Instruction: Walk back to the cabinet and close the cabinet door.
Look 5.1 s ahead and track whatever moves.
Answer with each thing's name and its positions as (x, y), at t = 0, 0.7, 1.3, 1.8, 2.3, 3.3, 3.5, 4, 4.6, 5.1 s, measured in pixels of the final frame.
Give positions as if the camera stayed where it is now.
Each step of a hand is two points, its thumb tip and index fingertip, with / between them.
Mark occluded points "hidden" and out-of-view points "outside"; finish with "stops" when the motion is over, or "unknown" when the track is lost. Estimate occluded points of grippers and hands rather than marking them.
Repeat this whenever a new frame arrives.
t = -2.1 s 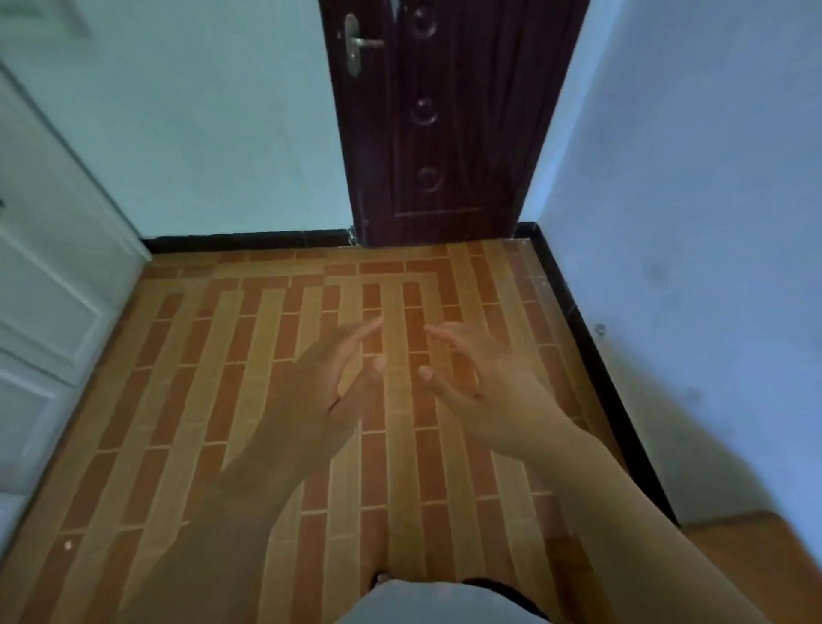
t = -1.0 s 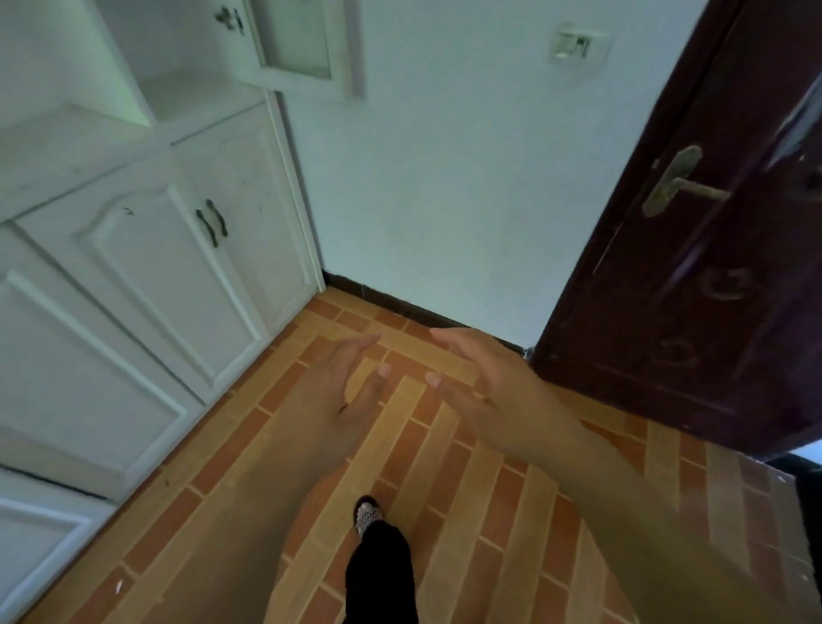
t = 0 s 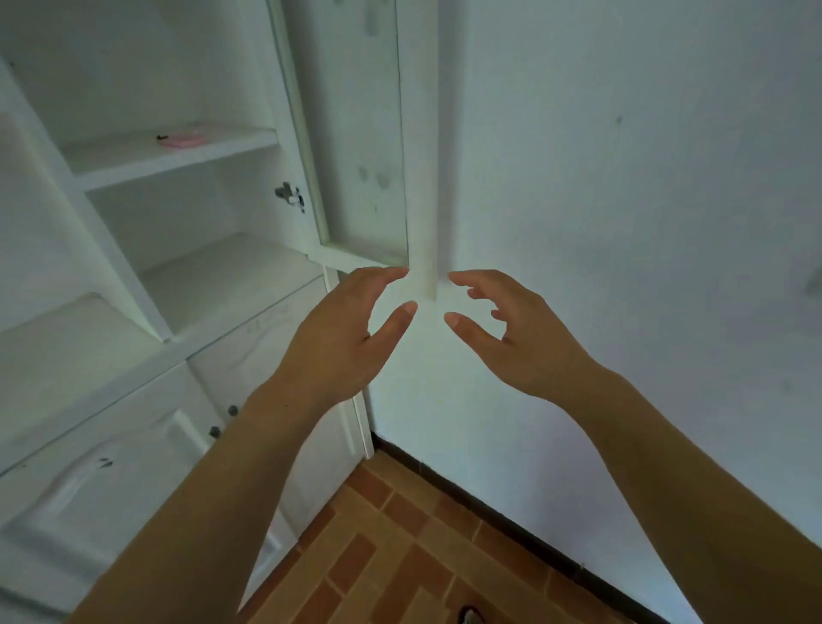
white glass-paneled cabinet door: (360, 135) (360, 135) (360, 135) (360, 135) (360, 135) outside outside outside outside outside
left hand: (414, 299)/(408, 264) (417, 58)/(406, 30) outside outside outside outside outside outside outside outside
right hand: (448, 313)/(447, 275) (444, 68)/(451, 20) outside outside outside outside outside (61, 30)/outside (17, 35)/outside (15, 39)/outside

